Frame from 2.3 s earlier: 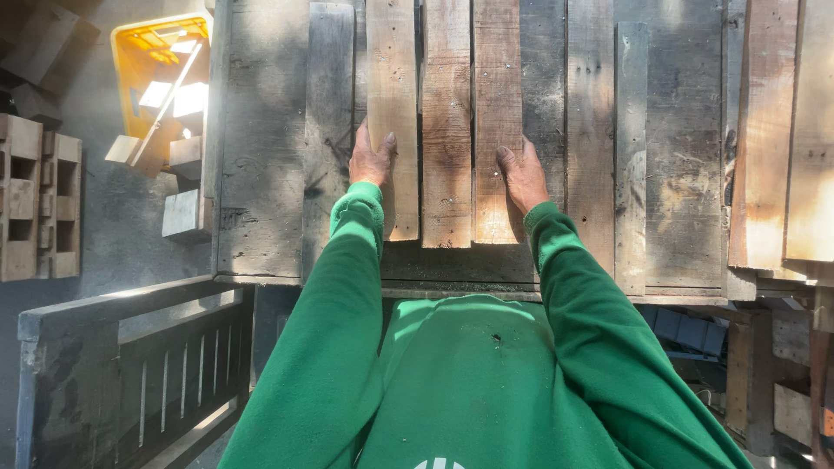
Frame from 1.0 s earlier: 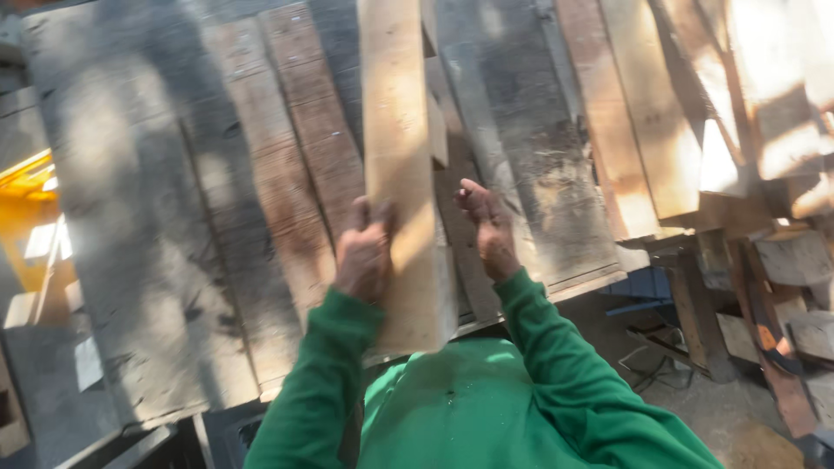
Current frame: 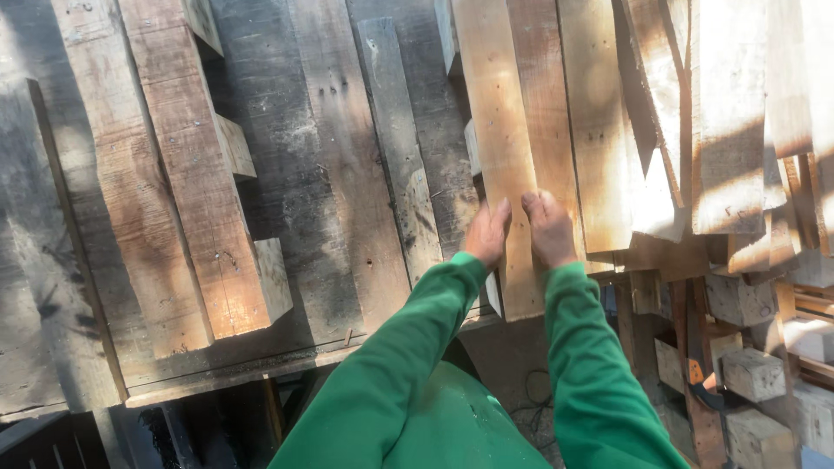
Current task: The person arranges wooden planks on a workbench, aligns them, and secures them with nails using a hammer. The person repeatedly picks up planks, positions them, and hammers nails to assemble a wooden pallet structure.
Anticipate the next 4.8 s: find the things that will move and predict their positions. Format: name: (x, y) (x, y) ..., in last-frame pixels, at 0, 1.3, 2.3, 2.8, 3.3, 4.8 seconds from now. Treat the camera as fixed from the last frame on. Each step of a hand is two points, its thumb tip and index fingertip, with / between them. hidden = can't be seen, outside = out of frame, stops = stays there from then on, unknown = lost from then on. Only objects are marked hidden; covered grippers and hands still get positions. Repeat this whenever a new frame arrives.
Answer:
pale pallet runner with three blocks: (498, 137) (469, 161) stops
reddish pallet runner with three blocks: (130, 176) (125, 223) (148, 222) (120, 201) outside (8, 243)
brown pallet runner with three blocks: (202, 163) (202, 163) (184, 206) (167, 164) (104, 174) (225, 180)
left hand: (505, 204)/(506, 204) (160, 255)/(81, 239) (140, 229)/(108, 204) (115, 240)/(94, 217) outside (256, 225)/(223, 193)
right hand: (527, 196)/(521, 202) (221, 245)/(241, 219) (161, 218)/(225, 172) (156, 208)/(225, 161) (95, 227)/(172, 176) (296, 275)/(302, 248)

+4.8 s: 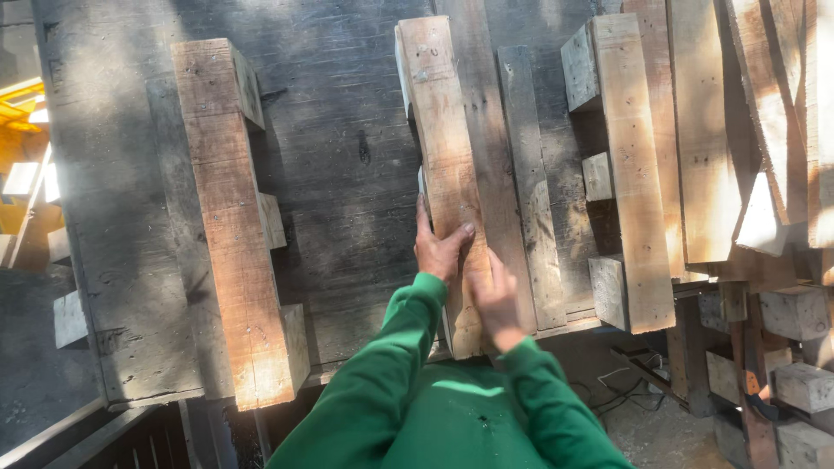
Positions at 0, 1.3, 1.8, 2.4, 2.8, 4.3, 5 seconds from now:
reddish pallet runner with three blocks: (235, 224) (293, 247) (309, 234) (294, 155) (310, 211) (292, 227) (294, 242)
brown pallet runner with three blocks: (446, 182) (437, 224) stops
left hand: (470, 225)/(419, 192) (361, 411)/(384, 413) (325, 433)/(324, 434) (313, 317)/(245, 293) (339, 356)/(299, 329) (341, 395)/(314, 389) (333, 411)/(331, 414)
right hand: (469, 272)/(480, 248) (315, 327)/(298, 296) (325, 304)/(311, 290) (265, 72)/(295, 85) (292, 149)/(303, 158) (244, 170)/(274, 148) (245, 181)/(263, 184)

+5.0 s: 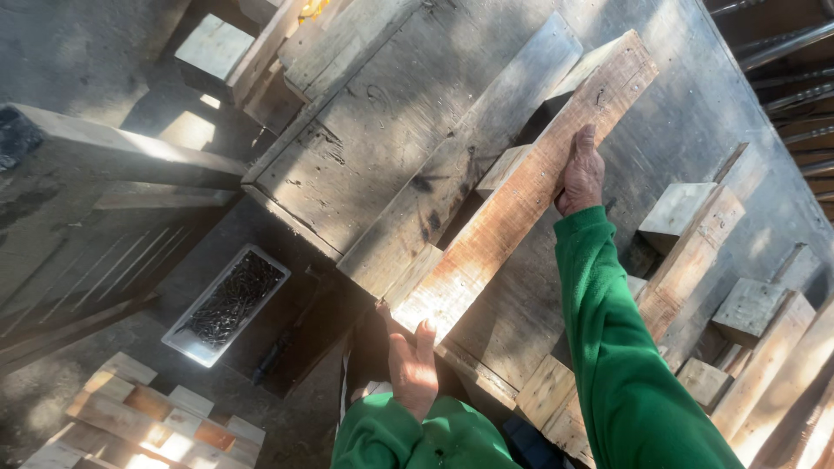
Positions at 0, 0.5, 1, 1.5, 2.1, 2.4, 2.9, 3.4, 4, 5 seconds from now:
reddish pallet runner with three blocks: (524, 186) (533, 173) (551, 149) (571, 172) (669, 262) (689, 277) (665, 281) stops
brown pallet runner with three blocks: (658, 300) (658, 300) (673, 287) (755, 328) (769, 355) (780, 353) (700, 329) (548, 194) (539, 193) (536, 199)
left hand: (431, 333)/(416, 332) (464, 272)/(428, 217) (537, 185)/(514, 151) (579, 193)/(562, 165) (680, 279)/(649, 242) (692, 290)/(662, 246) (653, 318)/(645, 300) (536, 230)/(511, 222) (374, 316)/(358, 301) (434, 348)/(416, 331)
right hand: (593, 124)/(564, 129) (601, 155)/(595, 150) (657, 318)/(656, 312) (721, 369)/(718, 353) (743, 395)/(739, 377) (751, 394)/(748, 373) (714, 371)/(703, 335) (558, 204)/(581, 177) (571, 180)/(572, 155) (573, 187)/(582, 167)

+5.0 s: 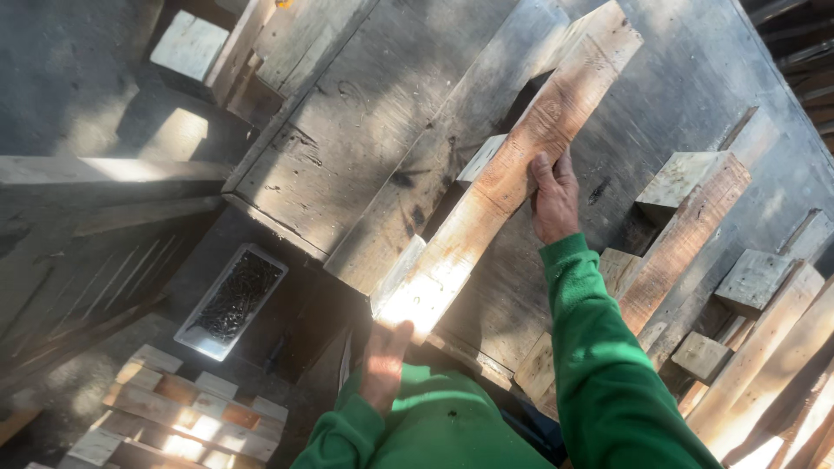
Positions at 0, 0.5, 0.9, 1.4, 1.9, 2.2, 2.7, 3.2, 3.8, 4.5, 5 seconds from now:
pale pallet runner with three blocks: (749, 362) (749, 362) (749, 362) (749, 362) (761, 314) (745, 309) (743, 296) (701, 297) stops
reddish pallet runner with three blocks: (658, 267) (658, 267) (680, 255) (694, 222) (694, 222) (694, 222) (694, 222) (694, 222) (544, 223) (554, 221) (639, 111)
brown pallet runner with three blocks: (508, 176) (530, 81) stops
left hand: (415, 343)/(399, 326) (556, 320)/(548, 289) (639, 312)/(618, 277) (721, 360)/(743, 323) (744, 319)/(712, 304) (740, 320)/(708, 304) (749, 321)/(712, 302) (723, 309)/(699, 272) (529, 287)/(510, 269) (536, 292)/(521, 269) (695, 456)/(710, 446)
right hand: (542, 158)/(555, 135) (683, 430)/(725, 374) outside (679, 422)/(697, 419) (673, 403)/(701, 395) (674, 402)/(695, 392) (676, 399)/(702, 392) (684, 411)/(710, 403) (641, 405)/(636, 389) (552, 271)/(545, 272) (652, 438)/(650, 424)

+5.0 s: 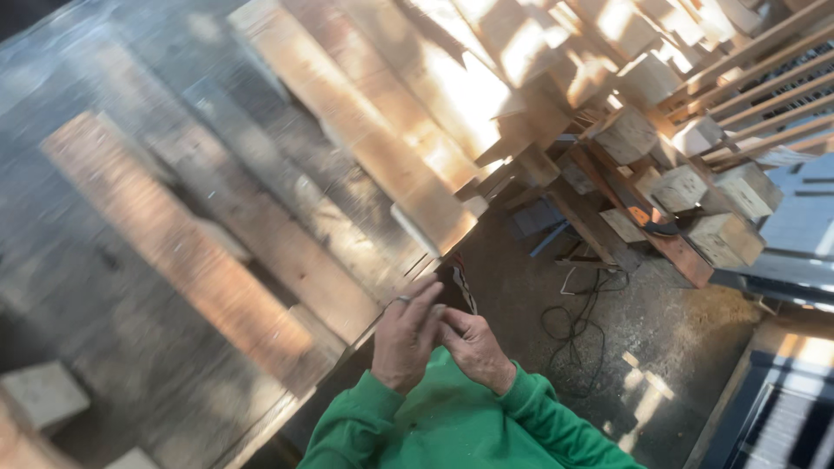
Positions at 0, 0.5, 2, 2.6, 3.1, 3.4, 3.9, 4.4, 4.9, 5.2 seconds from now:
left hand: (437, 308)/(434, 283) (543, 112)/(519, 87) outside outside/(575, 12) (522, 2)/(513, 24) outside outside outside outside outside
right hand: (436, 322)/(423, 317) (623, 86)/(615, 78) (635, 8)/outside (675, 34)/(663, 36) (641, 39)/(668, 12) (662, 1)/outside outside (635, 48)/(652, 16) (667, 30)/(630, 45) outside/(573, 29)

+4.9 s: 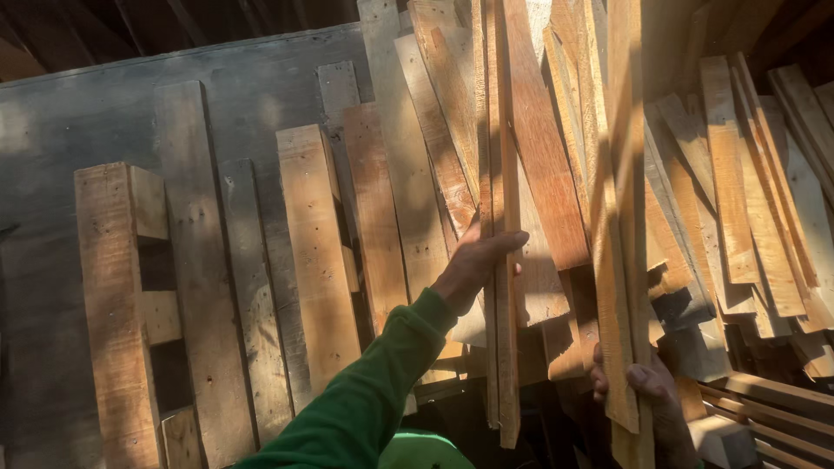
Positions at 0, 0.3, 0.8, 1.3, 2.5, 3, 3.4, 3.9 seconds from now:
wide brown wooden plank: (493, 195) (482, 175) (455, 173) (432, 169) (398, 189) (398, 189) (117, 254) outside
red-brown wooden plank: (508, 208) (507, 191) (487, 184) (487, 184) (487, 184) hidden hidden hidden
tan saw-marked wooden plank: (628, 208) (583, 175) (596, 224) (633, 229) (385, 249) (351, 260) (99, 293) outside
pale yellow wooden plank: (606, 221) (546, 222) (539, 181) (539, 181) (539, 181) (539, 181) hidden hidden
left hand: (519, 236)/(520, 233) (515, 231)/(461, 197) (456, 213)/(464, 211) (418, 215)/(426, 211) (414, 240)/(376, 204) (401, 270)/(376, 208) (117, 334)/(75, 226) unknown
right hand: (636, 368)/(605, 344) (576, 330)/(522, 302) (624, 354)/(592, 336) (608, 400)/(633, 348) (464, 292)/(429, 282) (413, 339)/(415, 294) (187, 383)/(201, 299) outside

